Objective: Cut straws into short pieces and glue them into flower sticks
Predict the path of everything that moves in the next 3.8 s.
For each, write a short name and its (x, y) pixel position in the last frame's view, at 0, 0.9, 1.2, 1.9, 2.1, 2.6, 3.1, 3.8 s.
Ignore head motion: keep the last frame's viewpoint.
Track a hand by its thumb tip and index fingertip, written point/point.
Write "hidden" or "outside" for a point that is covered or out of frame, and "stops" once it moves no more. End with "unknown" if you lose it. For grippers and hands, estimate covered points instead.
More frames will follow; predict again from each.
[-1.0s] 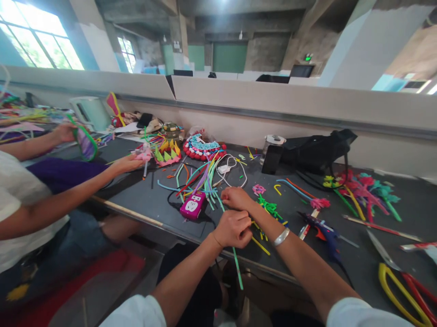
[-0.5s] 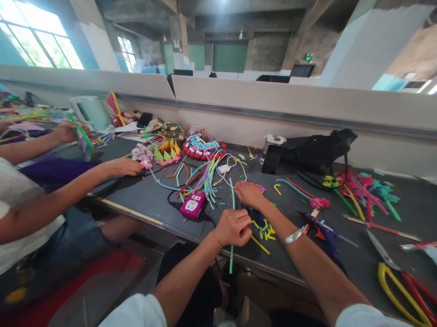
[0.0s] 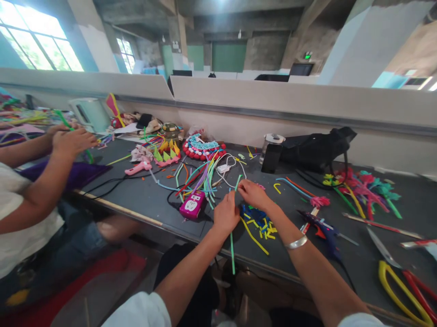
long light green straw: (231, 224) (219, 215) (222, 220) (223, 221) (223, 221) (221, 220) (217, 213) (220, 218)
left hand: (234, 208)/(235, 194) (214, 198)/(218, 185) (218, 198)/(223, 188) (220, 199)/(226, 192) (220, 198)/(226, 192) (217, 198)/(223, 191) (213, 198)/(211, 185) (215, 198)/(215, 187)
right hand: (237, 190)/(239, 189) (222, 201)/(224, 197) (228, 195)/(229, 189) (245, 188)/(248, 182) (245, 186)/(247, 181) (225, 191)/(226, 185) (221, 193)/(222, 187) (219, 189)/(220, 183)

